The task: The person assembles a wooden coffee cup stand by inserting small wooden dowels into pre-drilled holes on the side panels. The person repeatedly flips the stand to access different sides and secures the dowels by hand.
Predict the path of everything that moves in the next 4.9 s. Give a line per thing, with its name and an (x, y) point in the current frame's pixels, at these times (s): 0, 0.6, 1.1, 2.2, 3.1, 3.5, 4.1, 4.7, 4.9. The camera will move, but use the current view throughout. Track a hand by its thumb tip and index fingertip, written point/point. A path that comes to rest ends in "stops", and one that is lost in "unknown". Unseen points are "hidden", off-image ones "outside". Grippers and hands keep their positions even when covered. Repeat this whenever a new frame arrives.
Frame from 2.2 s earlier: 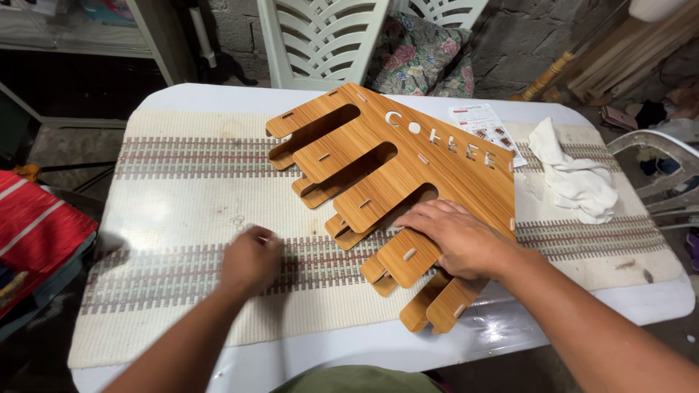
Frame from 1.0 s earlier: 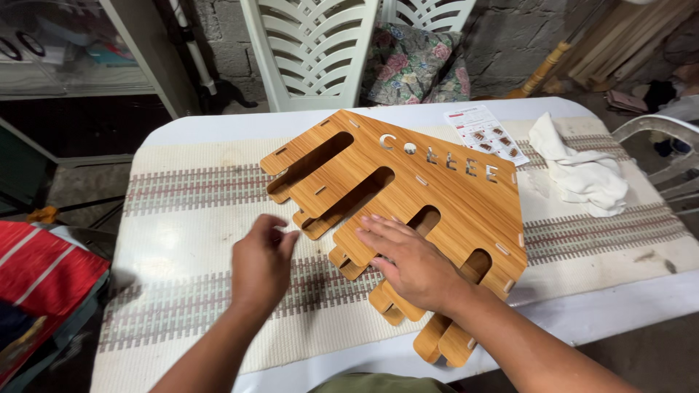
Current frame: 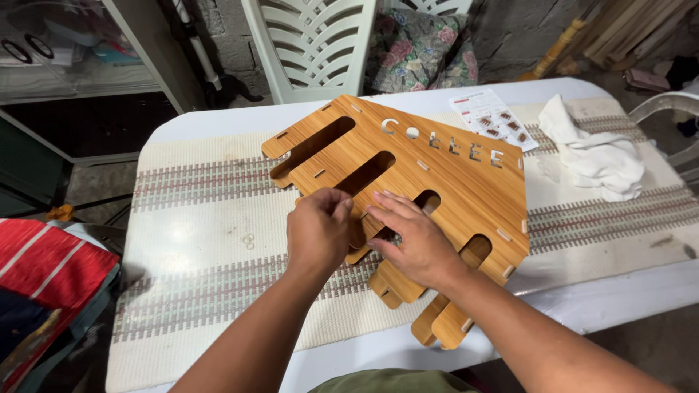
wooden COFFEE cup stand: (403, 203) (403, 199) (403, 198) (400, 200) (392, 202) (397, 206) (397, 207) (401, 227) (401, 227)
small clear ring fastener: (351, 201) hidden hidden hidden (352, 221) (352, 221) hidden hidden hidden
left hand: (348, 200)/(347, 205) (372, 207)/(356, 211) (367, 207)/(345, 211) (369, 232)/(345, 230) (341, 244)/(337, 230) (320, 262)/(313, 239) (253, 240)/(246, 244) (247, 239)/(241, 248) (260, 223)/(254, 227)
right hand: (371, 243)/(369, 207) (377, 240)/(377, 207) (378, 239)/(377, 214) (376, 247)/(369, 210) (363, 247)/(359, 212) (351, 267)/(352, 206) (343, 282)/(338, 214) (345, 251)/(348, 228) (344, 230)/(336, 207)

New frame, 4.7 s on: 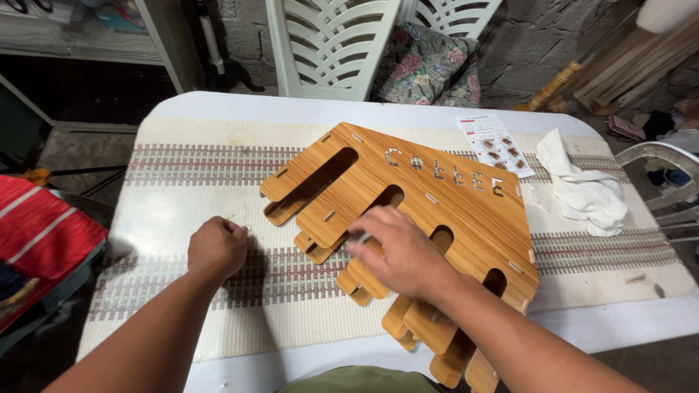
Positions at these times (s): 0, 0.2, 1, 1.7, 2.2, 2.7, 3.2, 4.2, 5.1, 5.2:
small clear ring fastener: hidden (250, 214) hidden hidden hidden hidden hidden (323, 224) hidden hidden
left hand: (243, 227)/(235, 236) (262, 213)/(254, 216) (335, 207)/(318, 216) (333, 211)/(314, 215) (341, 226)/(317, 227) (332, 227)/(316, 230) (324, 231)/(307, 234) (313, 223)/(275, 235) (228, 240)/(218, 242) (247, 243)/(231, 245)
right hand: (350, 252)/(354, 230) (351, 231)/(345, 208) (352, 239)/(345, 206) (353, 238)/(344, 208) (342, 243)/(338, 208) (335, 257)/(338, 208) (335, 254)/(336, 214) (339, 255)/(335, 219) (318, 269)/(315, 218) (325, 267)/(315, 218)

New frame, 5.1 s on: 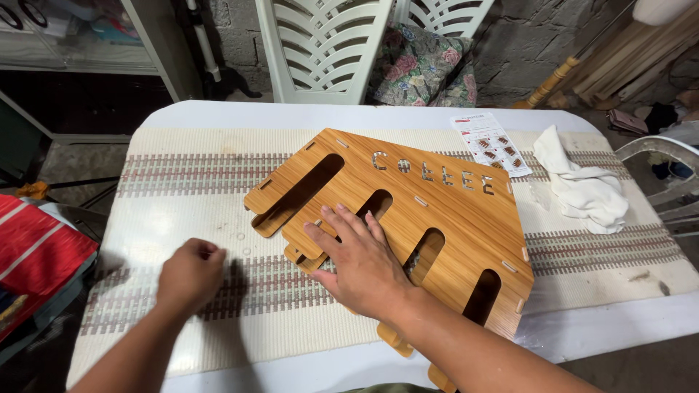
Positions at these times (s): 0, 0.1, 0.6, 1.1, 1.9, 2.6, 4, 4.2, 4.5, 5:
wooden COFFEE cup stand: (396, 237) (396, 236) (412, 238) (411, 241) (410, 242) (413, 241) (406, 245) (404, 241) (404, 241) (410, 238)
small clear ring fastener: hidden hidden (236, 245) (259, 202) (285, 187) hidden (275, 202) stops
left hand: (224, 250)/(213, 252) (243, 252)/(227, 255) (247, 240)/(237, 248) (260, 201)/(257, 201) (283, 181)/(273, 197) (281, 196)/(267, 205) (262, 206)/(249, 225) (211, 210)/(213, 218) (235, 235)/(225, 233) (247, 235)/(239, 237)
right hand: (314, 277)/(310, 225) (321, 274)/(310, 224) (339, 282)/(330, 231) (295, 232)/(291, 193) (302, 223)/(292, 185) (314, 217)/(294, 187) (299, 228)/(284, 196) (287, 231)/(283, 193) (286, 231)/(283, 191) (302, 204)/(300, 173)

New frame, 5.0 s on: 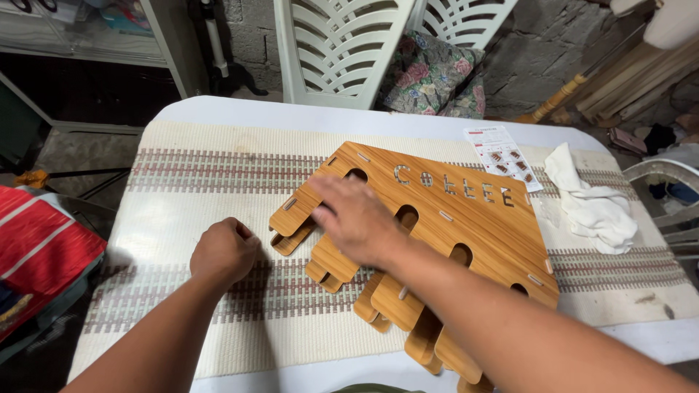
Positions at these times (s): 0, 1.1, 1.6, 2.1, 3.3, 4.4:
left hand: (255, 238)/(246, 239) (337, 151)/(327, 156) (336, 153)/(324, 153) (333, 161)/(331, 162) (331, 170)/(321, 165) (318, 182)/(321, 171)
right hand: (316, 211)/(315, 179) (349, 195)/(350, 154) (349, 197)/(347, 151) (351, 199)/(344, 155) (349, 199)/(348, 167) (344, 196)/(331, 168)

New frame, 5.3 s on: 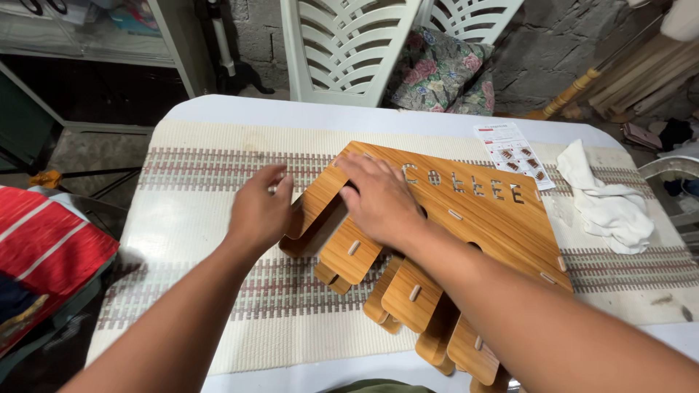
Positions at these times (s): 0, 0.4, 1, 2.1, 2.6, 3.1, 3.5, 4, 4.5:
wooden COFFEE cup stand: (430, 252) (434, 256) (434, 259) (433, 255) (434, 256) (431, 257) (408, 229) (406, 234) (401, 232)
small clear ring fastener: hidden (297, 206) (299, 202) (298, 203) (296, 215) hidden hidden hidden (264, 271)
left hand: (293, 183)/(288, 172) (292, 222)/(291, 208) (298, 196)/(295, 204) (286, 203)/(289, 210) (284, 216)/(283, 233) (295, 206)/(308, 209) (265, 254)/(276, 241) (262, 256)/(273, 254) (258, 257)/(270, 258)
right hand: (345, 194)/(341, 162) (324, 232)/(308, 204) (333, 229)/(307, 207) (313, 236)/(300, 208) (401, 224)/(410, 191) (528, 256)/(538, 259) (488, 192)/(498, 190) (306, 274)/(299, 244) (277, 312)/(265, 268)

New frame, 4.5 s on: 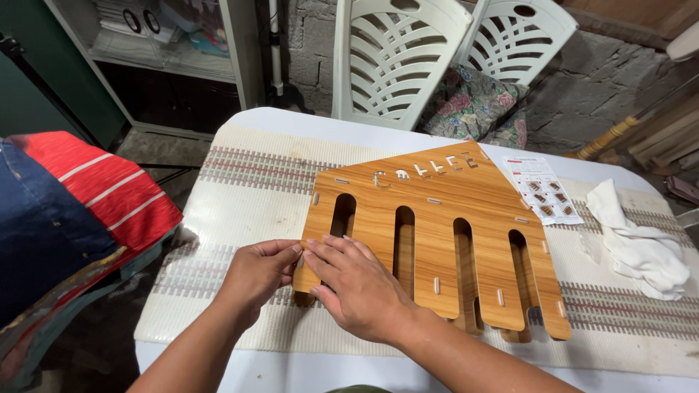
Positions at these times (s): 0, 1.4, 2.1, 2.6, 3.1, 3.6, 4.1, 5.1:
left hand: (297, 246)/(306, 249) (294, 226)/(300, 231) (317, 193)/(315, 203) (314, 197)/(314, 201) (335, 199)/(330, 183) (342, 205)/(337, 185) (346, 213)/(338, 183) (438, 231)/(430, 200)
right hand: (313, 292)/(307, 253) (329, 241)/(327, 216) (330, 217)/(323, 196) (337, 226)/(327, 196) (363, 204)/(356, 181) (369, 211)/(359, 188) (362, 210)/(359, 188) (463, 228)/(449, 207)

